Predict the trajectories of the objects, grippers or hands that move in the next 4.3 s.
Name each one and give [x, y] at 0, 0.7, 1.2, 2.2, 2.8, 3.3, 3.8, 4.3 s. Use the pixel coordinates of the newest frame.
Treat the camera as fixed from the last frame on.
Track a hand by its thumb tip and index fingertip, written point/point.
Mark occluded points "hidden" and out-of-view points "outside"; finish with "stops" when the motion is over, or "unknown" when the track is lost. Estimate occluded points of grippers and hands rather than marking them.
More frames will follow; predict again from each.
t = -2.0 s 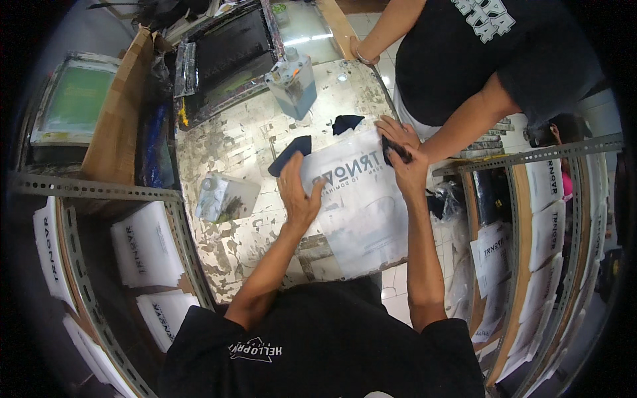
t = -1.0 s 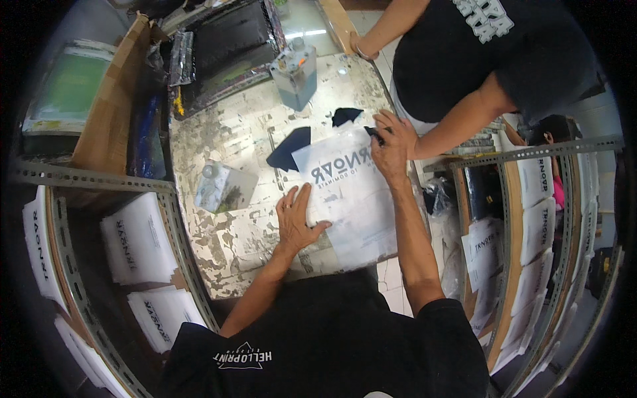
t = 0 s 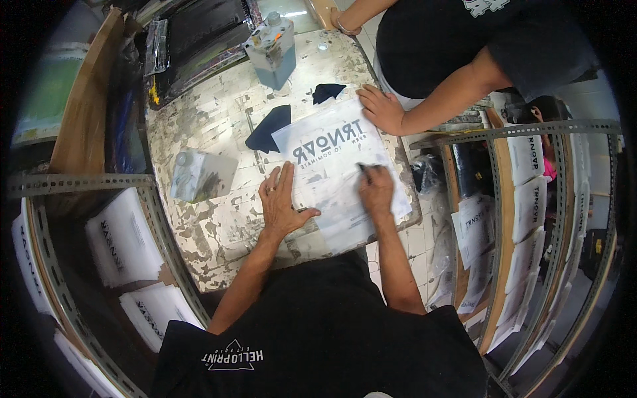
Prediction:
small dark wiping rag: [363, 170] [373, 164] [348, 177] [354, 176] [370, 166] [326, 193] [366, 173] [377, 183]
right hand: [364, 177]/[364, 168] [374, 170]/[374, 162] [351, 184]/[350, 175] [357, 182]/[355, 176] [372, 172]/[372, 165] [335, 197]/[330, 189] [367, 178]/[367, 172] [379, 187]/[379, 181]

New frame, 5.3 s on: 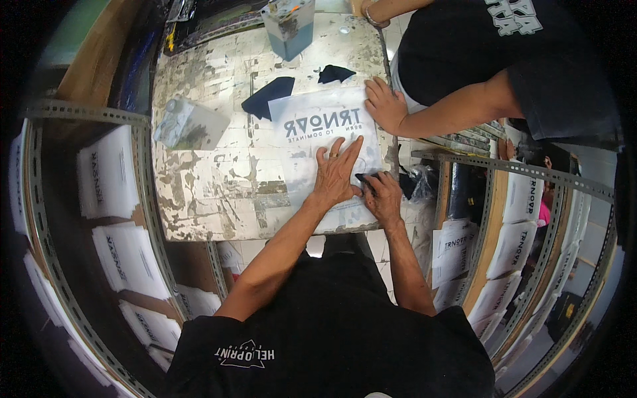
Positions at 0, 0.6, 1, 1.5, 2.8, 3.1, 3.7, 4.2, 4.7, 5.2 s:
small dark wiping rag: [363, 179] [367, 165] [363, 177] [366, 163] [366, 166] [367, 171] [389, 164] [353, 143] [278, 134] [200, 119]
clear plastic solvent bottle: [190, 125] [190, 125] [190, 125] [190, 125] [190, 125] [190, 125] [190, 125] [190, 125] [194, 132] [195, 142]
left hand: [358, 192]/[359, 138] [359, 194]/[357, 135] [359, 193]/[358, 135] [358, 192]/[359, 136] [361, 194]/[359, 136] [360, 194]/[358, 136] [365, 179]/[347, 128] [212, 138]/[164, 146] [219, 139]/[195, 129] [224, 147]/[201, 136]
right hand: [368, 188]/[367, 177] [368, 173]/[368, 165] [367, 178]/[366, 171] [369, 168]/[367, 160] [369, 172]/[368, 165] [369, 173]/[368, 166] [387, 164]/[385, 163] [360, 143]/[354, 133] [277, 135]/[277, 121] [206, 119]/[198, 110]

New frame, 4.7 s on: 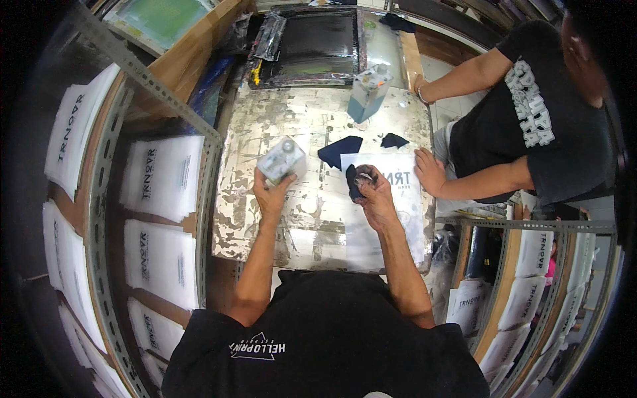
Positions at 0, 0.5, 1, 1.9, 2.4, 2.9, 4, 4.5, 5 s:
small dark wiping rag: [355, 181] [296, 153] [300, 151] [312, 154] [314, 157] [305, 148] [409, 222] [408, 229] [408, 222]
clear plastic solvent bottle: [282, 162] [281, 171] [285, 169] [286, 171] [256, 170] [262, 168] [271, 169] stops
left hand: [294, 175]/[274, 160] [299, 183]/[278, 168] [301, 182]/[280, 168] [290, 184]/[271, 170] [252, 181]/[254, 159] [265, 180]/[252, 161] [355, 242]/[342, 212] [349, 236]/[342, 211] [348, 236]/[342, 211]
right hand: [355, 182]/[355, 170] [300, 154]/[296, 144] [307, 163]/[302, 149] [321, 164]/[316, 151] [315, 164]/[314, 152] [306, 154]/[305, 141] [411, 228]/[412, 220] [410, 235]/[410, 227] [411, 229]/[411, 222]

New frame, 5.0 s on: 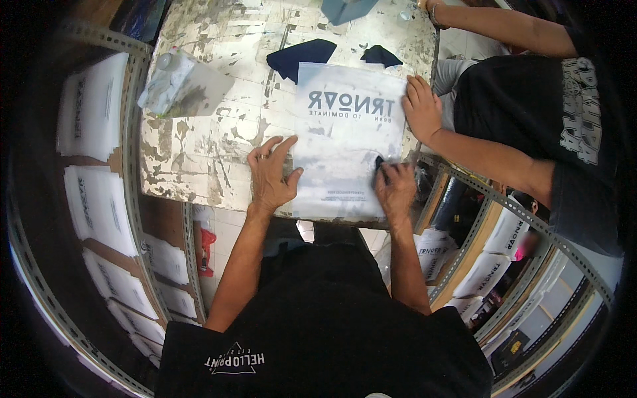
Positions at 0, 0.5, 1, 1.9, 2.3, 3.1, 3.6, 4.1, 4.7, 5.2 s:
small dark wiping rag: [380, 164] [392, 160] [342, 152] [355, 147] [323, 144] [320, 146] [359, 142] [384, 146] [359, 142] [372, 143]
right hand: [382, 172]/[384, 164] [393, 168]/[397, 161] [341, 164]/[343, 154] [351, 158]/[354, 151] [321, 156]/[323, 146] [326, 153]/[327, 148] [354, 148]/[356, 148] [377, 151]/[381, 152] [356, 151]/[359, 149] [367, 150]/[370, 151]

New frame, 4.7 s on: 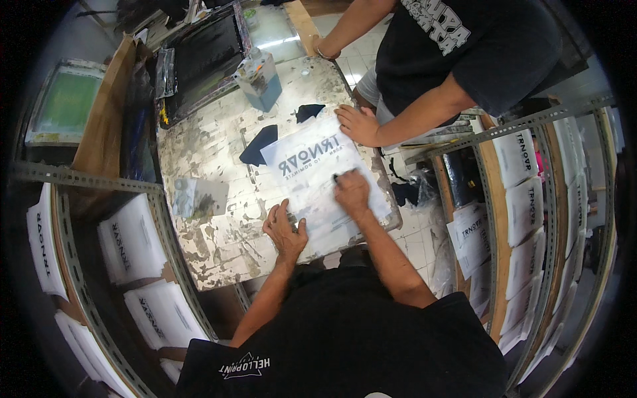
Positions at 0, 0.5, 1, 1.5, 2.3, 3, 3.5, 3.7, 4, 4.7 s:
small dark wiping rag: [336, 179] [346, 174] [322, 188] [352, 171] [346, 173] [348, 171] [317, 195] [342, 173] [332, 182] [315, 197]
right hand: [339, 186]/[340, 184] [346, 181]/[348, 180] [327, 194]/[327, 191] [352, 176]/[354, 175] [346, 181]/[348, 179] [348, 178]/[349, 174] [322, 203]/[319, 199] [341, 182]/[342, 180] [334, 189]/[335, 189] [319, 203]/[319, 200]

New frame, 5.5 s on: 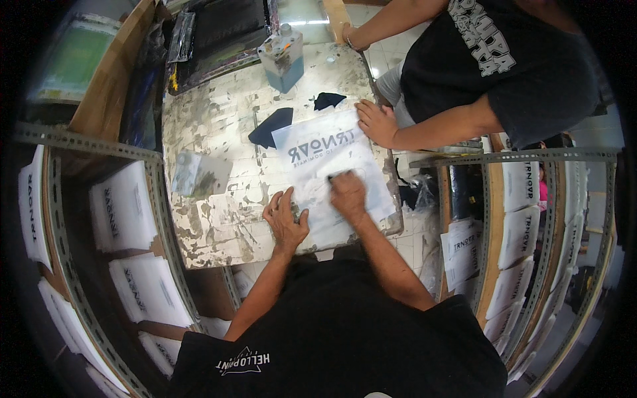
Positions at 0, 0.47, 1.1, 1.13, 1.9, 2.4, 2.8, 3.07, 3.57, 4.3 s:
small dark wiping rag: [331, 180] [352, 168] [315, 191] [322, 186] [403, 176] [372, 184] [343, 206] [345, 197] [349, 185] [345, 203]
frosted plastic bag with TRNOVR print: [328, 174] [328, 174] [328, 174] [328, 174] [329, 177] [317, 188] stops
left hand: [306, 213]/[291, 190] [306, 212]/[291, 189] [306, 211]/[291, 189] [306, 211]/[291, 189] [301, 214]/[277, 183] [335, 207]/[304, 173] [347, 212]/[324, 170] stops
right hand: [335, 188]/[335, 186] [348, 179]/[348, 176] [319, 199]/[318, 197] [327, 194]/[327, 191] [401, 178]/[401, 170] [375, 189]/[373, 181] [348, 212]/[345, 207] [352, 204]/[347, 199] [353, 195]/[350, 189] [351, 207]/[348, 202]

